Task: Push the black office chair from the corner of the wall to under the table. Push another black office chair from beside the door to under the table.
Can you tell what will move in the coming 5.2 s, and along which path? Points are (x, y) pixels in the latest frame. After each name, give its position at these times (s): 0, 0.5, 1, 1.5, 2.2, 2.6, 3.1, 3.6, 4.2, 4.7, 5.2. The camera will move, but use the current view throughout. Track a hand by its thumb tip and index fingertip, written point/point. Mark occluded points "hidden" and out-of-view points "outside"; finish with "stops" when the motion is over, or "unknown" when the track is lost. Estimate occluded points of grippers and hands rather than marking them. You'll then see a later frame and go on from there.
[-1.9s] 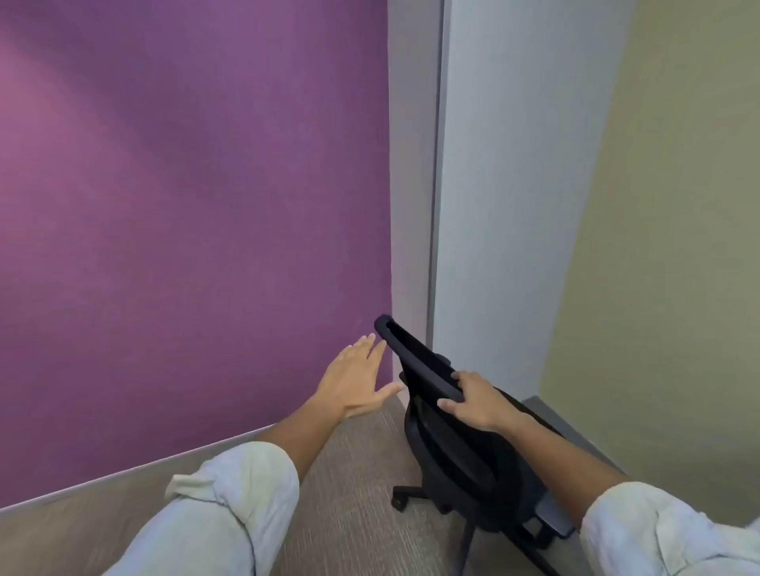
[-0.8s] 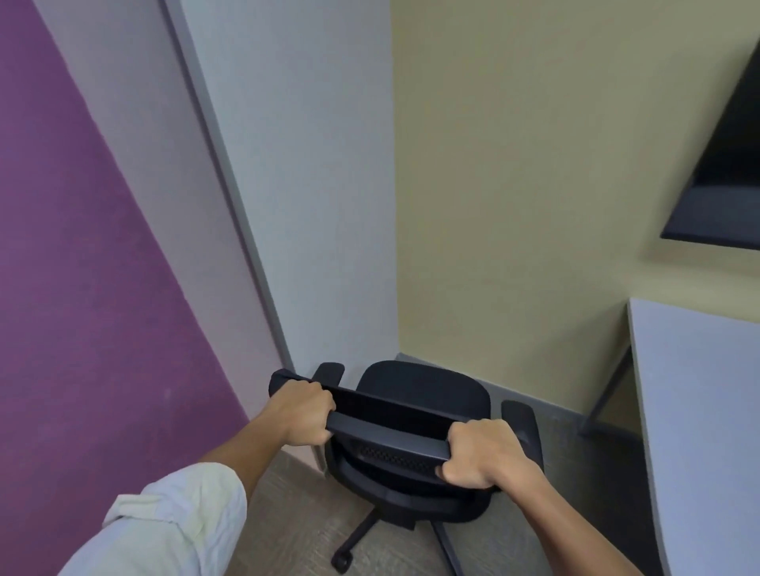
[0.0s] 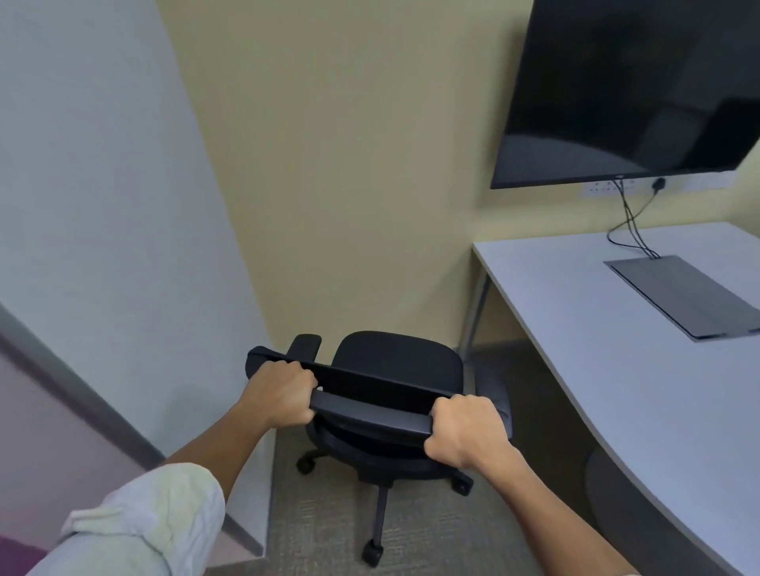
black office chair: (386, 422) (415, 412) (468, 383) (492, 343) (505, 324) (506, 329) (515, 328) stops
left hand: (302, 405)/(296, 403) (349, 358)/(338, 357) (404, 307)/(408, 306) (457, 269)/(455, 269) (475, 246)/(475, 245) (488, 265)/(490, 254) (605, 322)/(600, 313) outside unknown
right hand: (440, 438)/(445, 434) (448, 434)/(459, 436) (476, 374)/(491, 377) (509, 324)/(517, 331) (512, 288)/(519, 298) (518, 288)/(532, 286) (664, 450)/(697, 436) outside unknown

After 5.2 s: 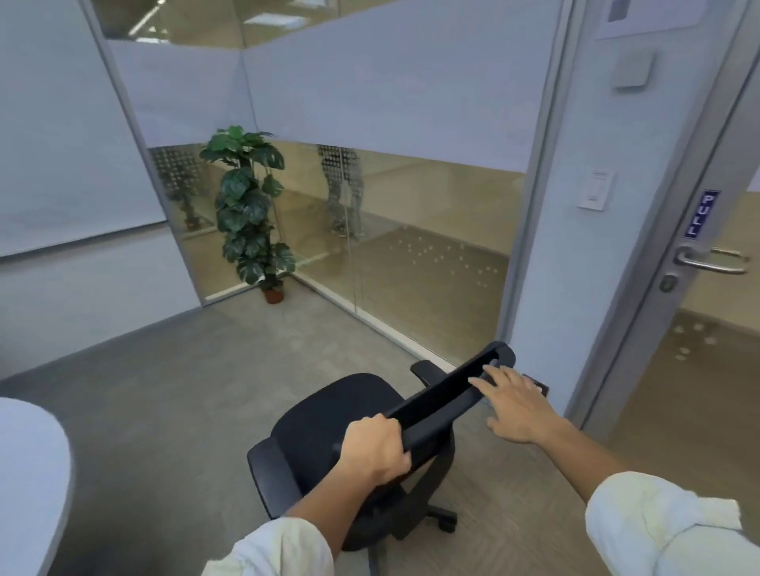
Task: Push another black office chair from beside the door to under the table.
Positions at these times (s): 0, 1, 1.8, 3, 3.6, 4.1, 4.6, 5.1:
black office chair: (374, 457) (360, 384) (318, 385) (252, 406) (223, 433) (195, 455) (185, 463) (158, 487)
left hand: (405, 448)/(390, 444) (310, 335)/(306, 338) (319, 335)/(314, 337) (289, 322)/(288, 326) (267, 335)/(269, 336) (243, 344)/(243, 349) (229, 352)/(227, 359) (199, 366)/(195, 377)
right hand: (489, 418)/(471, 375) (402, 322)/(406, 319) (384, 295)/(386, 293) (300, 280)/(300, 279) (266, 289)/(265, 287) (237, 300)/(235, 300) (223, 308)/(218, 312) (195, 317)/(193, 320)

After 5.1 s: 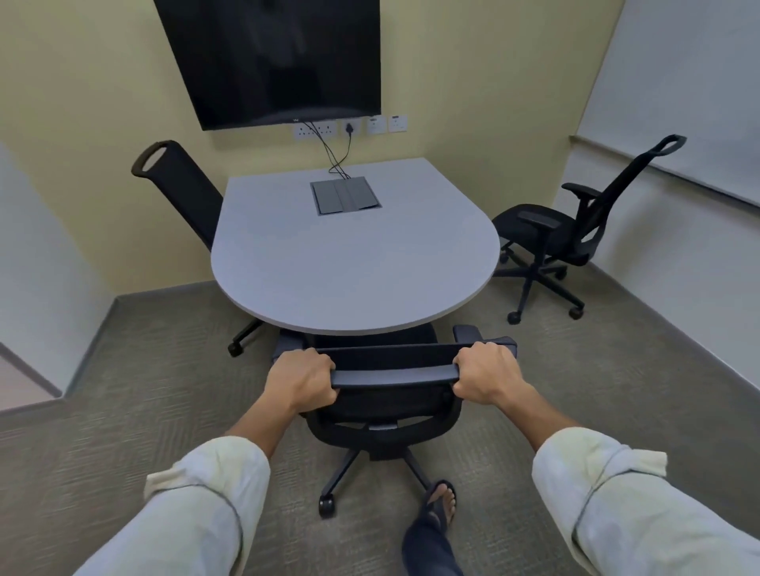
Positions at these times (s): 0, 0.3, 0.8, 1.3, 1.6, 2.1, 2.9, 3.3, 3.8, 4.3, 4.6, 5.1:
black office chair: (382, 398) (378, 376) (385, 376) (387, 387) (388, 384) (416, 373) (452, 366) (449, 367) (441, 371) (437, 374) (434, 372) (443, 350)
left hand: (329, 387)/(323, 386) (332, 358)/(325, 360) (344, 357)/(337, 358) (337, 375)/(332, 373) (336, 372)/(332, 371) (379, 350)/(373, 350) (417, 355)/(410, 353) (415, 355)/(405, 353) (420, 359)/(411, 358) (416, 369)/(406, 369) (417, 380)/(409, 377) (422, 336)/(413, 335)
right hand: (465, 385)/(465, 383) (456, 352)/(457, 350) (465, 346)/(470, 345) (467, 365)/(470, 365) (465, 363)/(469, 364) (498, 346)/(501, 345) (534, 327)/(543, 322) (528, 324)/(532, 323) (526, 337)/(530, 335) (527, 344)/(532, 340) (531, 353)/(534, 348) (521, 310)/(525, 306)

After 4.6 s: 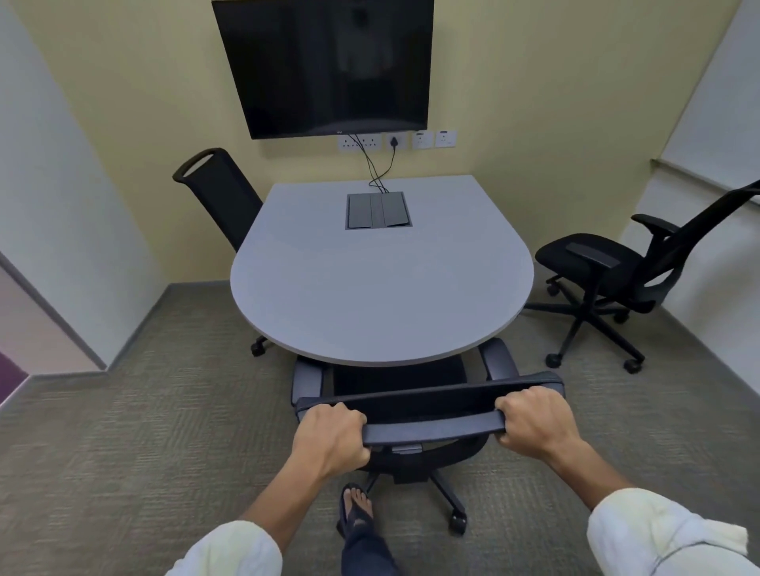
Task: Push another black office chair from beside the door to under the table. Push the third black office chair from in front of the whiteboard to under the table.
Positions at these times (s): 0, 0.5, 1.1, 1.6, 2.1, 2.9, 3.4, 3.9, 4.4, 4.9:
black office chair: (406, 428) (433, 391) (461, 385) (406, 406) stops
left hand: (358, 446)/(351, 440) (382, 390)/(374, 387) (399, 383)/(383, 378) (479, 335)/(453, 335) (648, 323)/(615, 318) outside/(751, 239) outside outside outside/(758, 192) outside/(751, 193)
right hand: (510, 436)/(515, 431) (513, 376)/(520, 373) (503, 371)/(517, 364) (548, 336)/(557, 330) outside outside outside outside outside outside/(736, 174)

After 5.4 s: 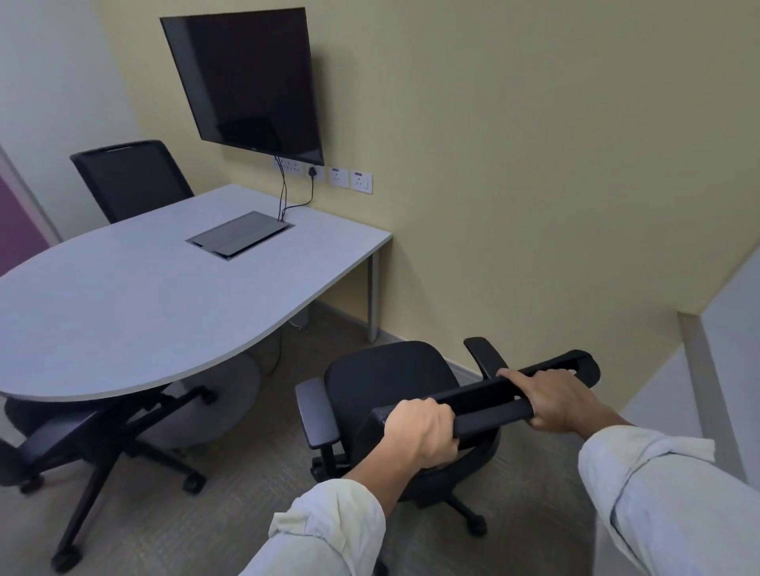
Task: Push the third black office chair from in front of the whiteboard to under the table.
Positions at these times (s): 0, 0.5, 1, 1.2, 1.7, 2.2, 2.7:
black office chair: (422, 422) (378, 379) (350, 346) (346, 338) (348, 317) (347, 305) (342, 303)
left hand: (453, 432)/(441, 429) (415, 341)/(404, 343) (369, 288)/(359, 292) (366, 274)/(356, 276) (357, 248)/(349, 251) (355, 236)/(346, 240) (357, 235)/(349, 233)
right hand: (523, 410)/(497, 367) (466, 323)/(464, 319) (414, 276)/(414, 274) (408, 260)/(406, 258) (391, 235)/(388, 233) (384, 224)/(379, 223) (376, 227)/(367, 227)

